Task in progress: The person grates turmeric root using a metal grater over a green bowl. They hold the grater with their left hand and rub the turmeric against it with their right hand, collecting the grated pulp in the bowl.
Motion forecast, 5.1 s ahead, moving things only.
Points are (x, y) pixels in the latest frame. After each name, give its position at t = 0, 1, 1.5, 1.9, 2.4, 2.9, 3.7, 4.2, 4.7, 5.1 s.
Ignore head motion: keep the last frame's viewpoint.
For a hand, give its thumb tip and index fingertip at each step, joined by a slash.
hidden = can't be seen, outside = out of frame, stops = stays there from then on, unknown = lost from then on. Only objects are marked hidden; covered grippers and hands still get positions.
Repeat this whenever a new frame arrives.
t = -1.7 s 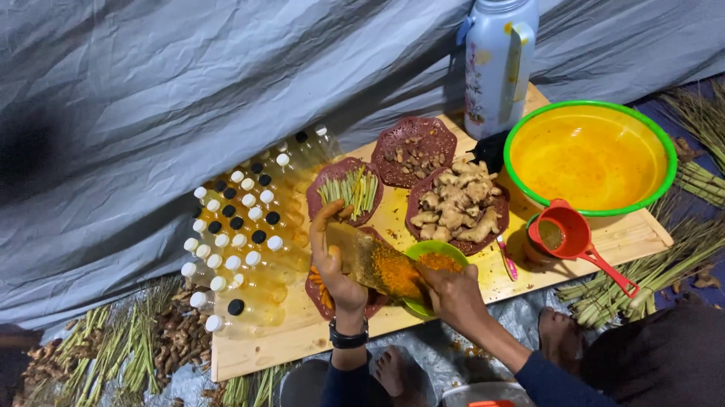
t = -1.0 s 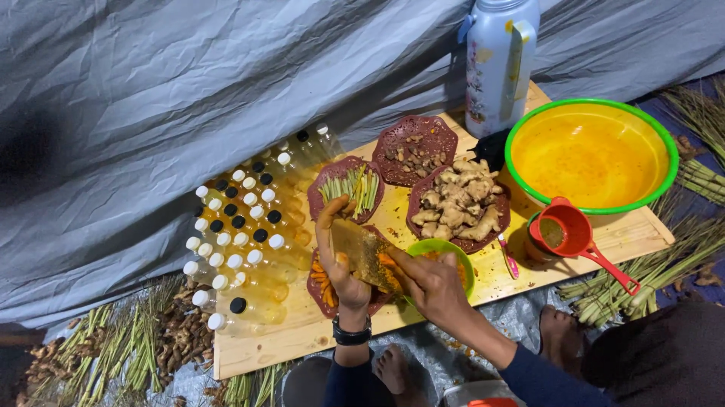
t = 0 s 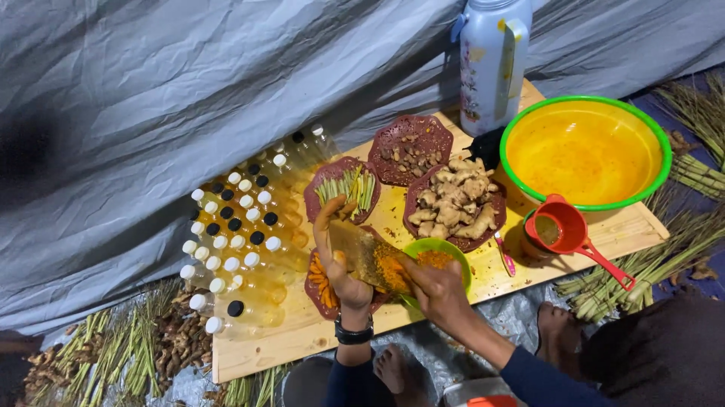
piece of turmeric root: (400, 261) (416, 267) (416, 267) (415, 268) (417, 271) (416, 275) (414, 269) (418, 270) (409, 271) (414, 267)
right hand: (413, 279)/(400, 259) (434, 286)/(417, 267) (429, 281)/(415, 261) (425, 285)/(412, 266) (423, 286)/(415, 266) (432, 286)/(420, 273) (423, 285)/(410, 266) (435, 288)/(420, 270) (418, 277)/(405, 263) (416, 269)/(407, 264)

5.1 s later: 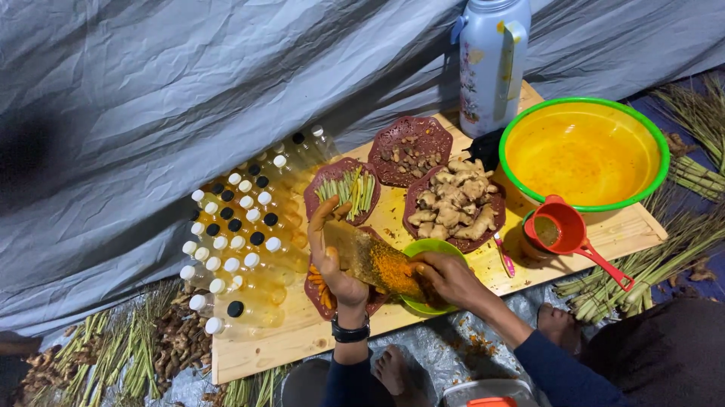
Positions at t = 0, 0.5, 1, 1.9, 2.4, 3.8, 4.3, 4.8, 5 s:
piece of turmeric root: (413, 266) (388, 262) (386, 260) (395, 264) (417, 269) (413, 268) (384, 260) (393, 264) (406, 273)
right hand: (415, 267)/(406, 263) (402, 266)/(390, 253) (405, 271)/(392, 250) (407, 274)/(394, 266) (421, 277)/(414, 274) (411, 265)/(411, 269) (396, 260)/(391, 258) (395, 260)/(395, 265) (410, 275)/(412, 280)

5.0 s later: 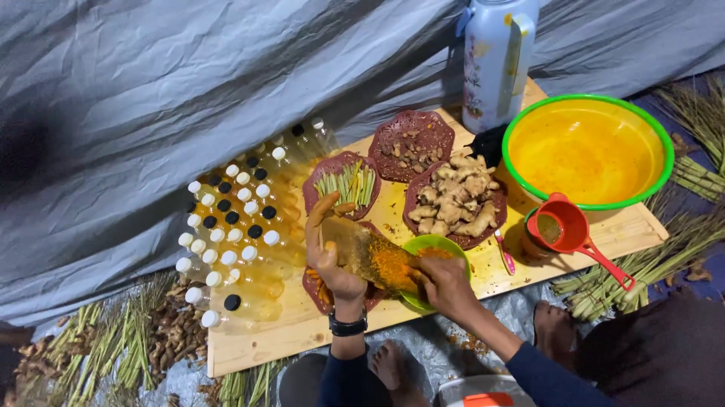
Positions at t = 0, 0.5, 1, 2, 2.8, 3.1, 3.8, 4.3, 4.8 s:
piece of turmeric root: (409, 270) (416, 264) (394, 251) (386, 258) (387, 253) (418, 267) (406, 268) (417, 274) (415, 272)
right hand: (413, 272)/(416, 277) (410, 260)/(408, 259) (399, 254)/(396, 248) (393, 267)/(393, 261) (398, 258)/(393, 254) (418, 270)/(420, 268) (410, 267)/(411, 273) (415, 276)/(418, 279) (414, 274)/(417, 276)

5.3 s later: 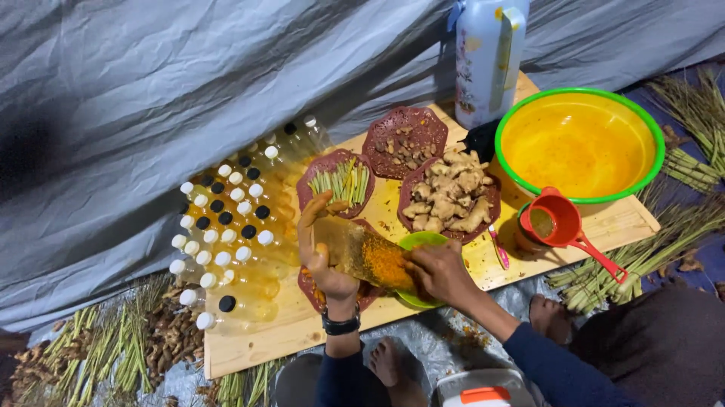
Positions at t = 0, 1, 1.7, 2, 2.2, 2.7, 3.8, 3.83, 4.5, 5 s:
piece of turmeric root: (407, 262) (389, 254) (399, 268) (383, 253) (412, 269) (412, 267) (388, 249) (384, 246) (414, 269) (412, 269)
right hand: (404, 266)/(409, 265) (393, 254)/(393, 253) (399, 267)/(407, 277) (392, 256)/(392, 254) (413, 271)/(413, 274) (418, 273)/(415, 274) (393, 255)/(391, 245) (391, 257)/(390, 250) (420, 276)/(417, 274) (410, 271)/(414, 271)

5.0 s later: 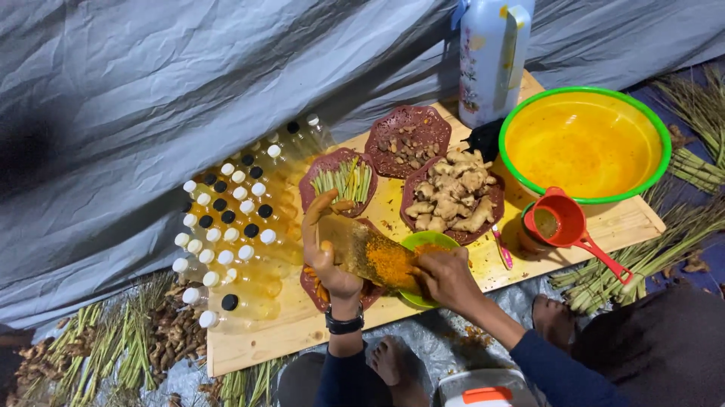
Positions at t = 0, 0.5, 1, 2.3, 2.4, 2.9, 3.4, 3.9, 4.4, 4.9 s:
piece of turmeric root: (415, 269) (409, 265) (402, 261) (415, 266) (384, 248) (379, 246) (377, 243) (383, 245) (384, 245) (390, 245)
left hand: (325, 246)/(326, 199) (327, 248)/(328, 202) (332, 250)/(332, 202) (330, 249)/(326, 200) (334, 250)/(333, 199) (335, 251)/(331, 198) (333, 247)/(329, 195) (344, 249)/(337, 195) (348, 252)/(339, 199) (348, 246)/(334, 196)
right hand: (413, 271)/(416, 271) (405, 264)/(412, 268) (402, 259)/(406, 263) (409, 267)/(417, 271) (393, 250)/(393, 250) (393, 247)/(391, 244) (386, 248)/(385, 246) (387, 249)/(391, 252) (386, 245)/(394, 256) (390, 243)/(398, 253)

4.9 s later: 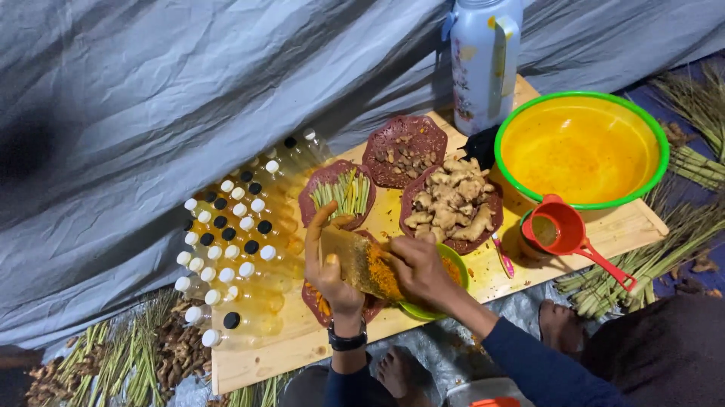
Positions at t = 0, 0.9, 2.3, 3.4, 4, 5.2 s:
piece of turmeric root: (384, 254) (376, 248) (383, 268) (402, 280) (414, 278) (406, 270)
right hand: (384, 252)/(393, 263) (387, 248)/(386, 253) (381, 263)/(396, 280) (397, 278)/(414, 293) (414, 274)/(425, 291) (404, 270)/(406, 273)

